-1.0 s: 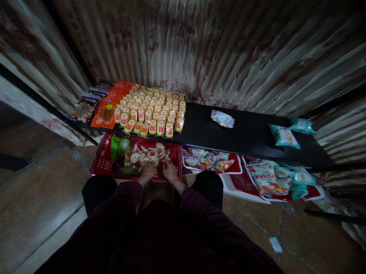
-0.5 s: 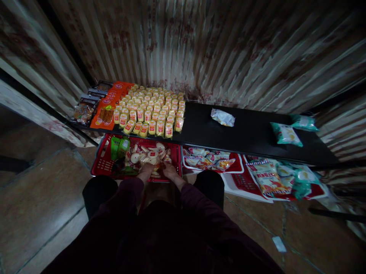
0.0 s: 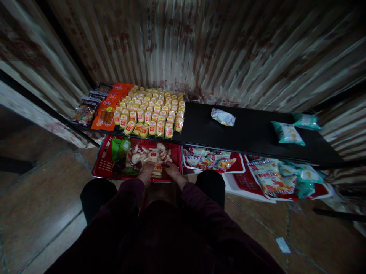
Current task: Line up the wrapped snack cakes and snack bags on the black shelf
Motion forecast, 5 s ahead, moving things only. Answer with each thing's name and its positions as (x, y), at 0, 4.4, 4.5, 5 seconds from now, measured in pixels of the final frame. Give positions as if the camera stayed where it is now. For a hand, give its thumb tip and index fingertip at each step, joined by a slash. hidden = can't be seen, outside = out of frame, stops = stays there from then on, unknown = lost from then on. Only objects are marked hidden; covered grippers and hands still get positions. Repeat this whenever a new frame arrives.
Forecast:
left hand: (153, 161)/(153, 161) (165, 154)/(165, 154) (165, 155)/(165, 155) (170, 159)/(169, 155)
right hand: (164, 169)/(161, 165) (166, 163)/(168, 155) (167, 163)/(169, 155) (174, 161)/(176, 154)

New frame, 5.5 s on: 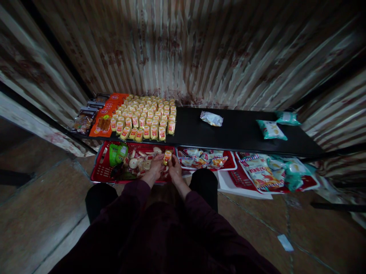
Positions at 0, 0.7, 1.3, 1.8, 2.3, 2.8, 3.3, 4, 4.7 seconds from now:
yellow wrapped snack cake: (168, 157) (171, 151) (172, 145) (173, 139) (172, 136) (171, 134) stops
left hand: (166, 161)/(165, 156) (168, 157)/(169, 150) (169, 153)/(169, 147) (170, 147)/(170, 141) (169, 144)/(169, 138) (170, 143)/(170, 140) (170, 143)/(171, 139) stops
right hand: (170, 159)/(171, 154) (172, 154)/(174, 148) (174, 149)/(175, 142) (174, 144)/(175, 138) (174, 141)/(176, 135) (174, 139)/(178, 132) (174, 139)/(177, 132) (173, 138)/(175, 130) (173, 137)/(174, 131)

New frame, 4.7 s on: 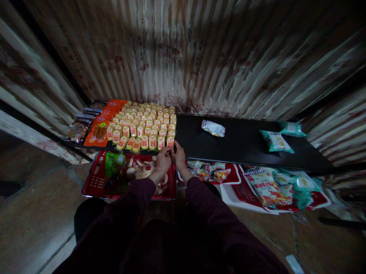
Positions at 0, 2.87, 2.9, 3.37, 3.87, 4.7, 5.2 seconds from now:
right hand: (172, 149)/(174, 141) (151, 189)/(148, 181) (151, 189)/(148, 182) (151, 184)/(150, 176) (154, 180)/(154, 177) (156, 182)/(157, 176) (158, 179)/(158, 174)

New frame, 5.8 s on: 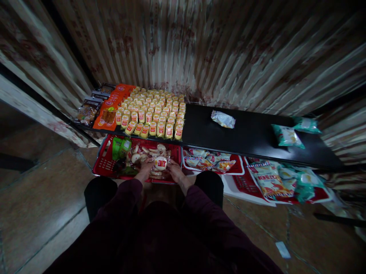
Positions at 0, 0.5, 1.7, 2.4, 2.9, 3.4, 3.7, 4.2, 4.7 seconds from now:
round pastry in clear wrapper with red label: (161, 163) (160, 162) (161, 161) (164, 159) (171, 160) (186, 152) (192, 146) (198, 135) (199, 124)
left hand: (157, 162)/(154, 159) (156, 158)/(154, 157) (157, 160)/(155, 159) (160, 159)/(157, 158) (166, 160)/(165, 157) (176, 153)/(177, 152) (181, 149)/(185, 145) (190, 142)/(192, 136) (196, 131)/(195, 127)
right hand: (165, 163)/(166, 160) (165, 162)/(165, 160) (165, 163)/(166, 159) (168, 161)/(169, 157) (176, 161)/(176, 157) (192, 155)/(194, 151) (198, 149)/(201, 146) (203, 137)/(205, 136) (202, 127)/(204, 126)

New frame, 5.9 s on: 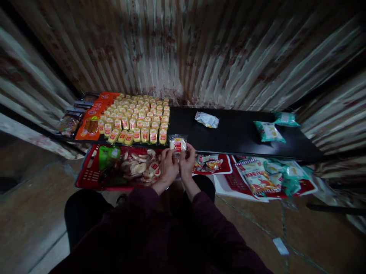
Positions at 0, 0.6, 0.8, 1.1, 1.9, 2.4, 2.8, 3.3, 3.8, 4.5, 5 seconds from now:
round pastry in clear wrapper with red label: (178, 145) (151, 167) (152, 166) stops
left hand: (173, 159)/(176, 152) (149, 177)/(150, 172) (149, 176)/(150, 170) (150, 175)/(151, 169) (150, 174)/(150, 170) (150, 173)/(151, 171) stops
right hand: (182, 151)/(184, 146) (157, 175)/(153, 168) (157, 173)/(154, 166) (158, 172)/(155, 164) (157, 171)/(155, 165) stops

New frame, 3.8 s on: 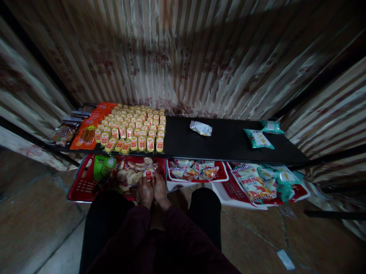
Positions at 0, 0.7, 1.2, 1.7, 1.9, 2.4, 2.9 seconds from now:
right hand: (155, 179)/(151, 173) (155, 177)/(151, 172) (155, 178)/(151, 172) (154, 174)/(150, 169) (153, 173)/(149, 169) (154, 171)/(150, 167) (153, 174)/(149, 170)

